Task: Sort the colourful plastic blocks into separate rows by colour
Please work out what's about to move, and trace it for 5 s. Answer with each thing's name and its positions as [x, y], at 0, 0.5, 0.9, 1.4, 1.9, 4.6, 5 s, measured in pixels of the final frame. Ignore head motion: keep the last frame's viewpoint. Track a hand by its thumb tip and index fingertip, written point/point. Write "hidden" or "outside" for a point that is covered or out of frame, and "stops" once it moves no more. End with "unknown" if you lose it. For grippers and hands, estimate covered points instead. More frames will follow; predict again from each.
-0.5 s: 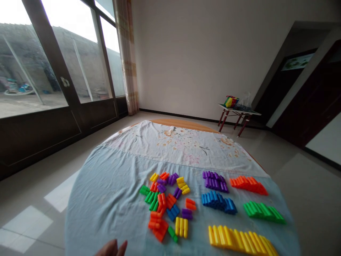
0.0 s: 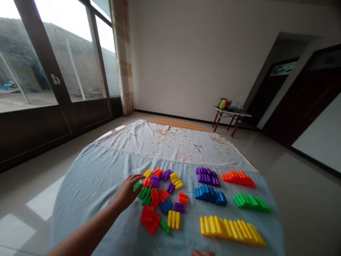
green plastic block: [137, 186] [132, 189] [140, 193] [143, 203] [143, 200] [258, 199] hidden
left hand: [143, 185]/[145, 180] [136, 192]/[139, 180] [143, 199]/[146, 184] [132, 183]/[134, 178] unknown

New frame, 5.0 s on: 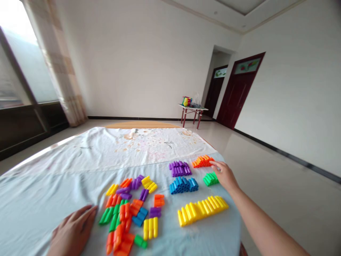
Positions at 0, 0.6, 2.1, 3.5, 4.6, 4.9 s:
purple plastic block: [126, 196] [126, 196] [126, 196] [150, 182] [184, 169] hidden
right hand: [212, 167]/[208, 163] [159, 225]/[147, 218] [140, 215]/[127, 213] [152, 188]/[149, 179] [182, 169]/[181, 167] [157, 189]/[152, 186]

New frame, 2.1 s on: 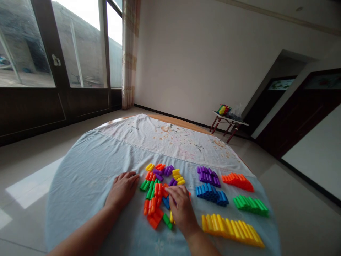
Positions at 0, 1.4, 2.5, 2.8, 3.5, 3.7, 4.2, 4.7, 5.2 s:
purple plastic block: [159, 178] [183, 173] [214, 176] hidden hidden hidden hidden hidden hidden
left hand: [138, 179]/[142, 177] [137, 179]/[140, 176] [139, 179]/[141, 176] [138, 179]/[141, 176] [139, 179]/[141, 177] [139, 179]/[141, 176] [140, 179]/[140, 176] [140, 178]/[143, 172] [159, 197]/[163, 186]
right hand: [172, 196]/[164, 189] [184, 179]/[183, 170] [212, 175]/[212, 173] [189, 182]/[185, 178] [172, 200]/[166, 194] [172, 200]/[170, 192] [170, 207]/[171, 189] [171, 208]/[173, 191] [169, 210]/[173, 194]

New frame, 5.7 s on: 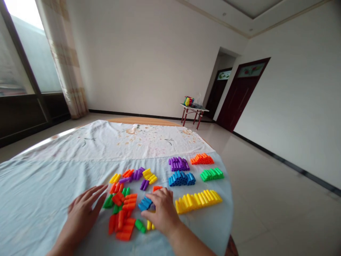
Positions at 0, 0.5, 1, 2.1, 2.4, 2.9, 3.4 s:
blue plastic block: [145, 204] [185, 174] [185, 175] [181, 175] stops
purple two-tube block: [159, 204] [159, 204] [159, 204] [159, 204] [154, 204] [154, 205] [150, 206]
left hand: [105, 197]/[108, 187] [105, 201]/[110, 193] [106, 201]/[110, 194] [108, 201]/[112, 194] stops
right hand: [141, 215]/[144, 196] [184, 175]/[187, 169] [184, 176]/[187, 170] [156, 206]/[149, 197] [154, 208]/[145, 198] [156, 209]/[149, 196] [152, 207]/[143, 198]

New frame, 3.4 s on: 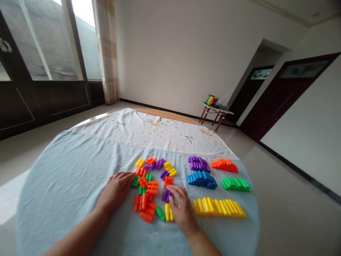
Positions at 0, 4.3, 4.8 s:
orange three-tube block: [152, 188] [235, 164] [233, 165]
right hand: [172, 198]/[166, 187] [235, 167]/[233, 158] [246, 171]/[240, 160]

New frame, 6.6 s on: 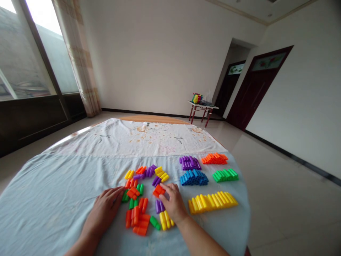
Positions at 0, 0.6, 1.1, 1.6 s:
right hand: [163, 196]/[159, 184] [166, 193]/[158, 190] [158, 198]/[160, 187] [161, 192]/[156, 178]

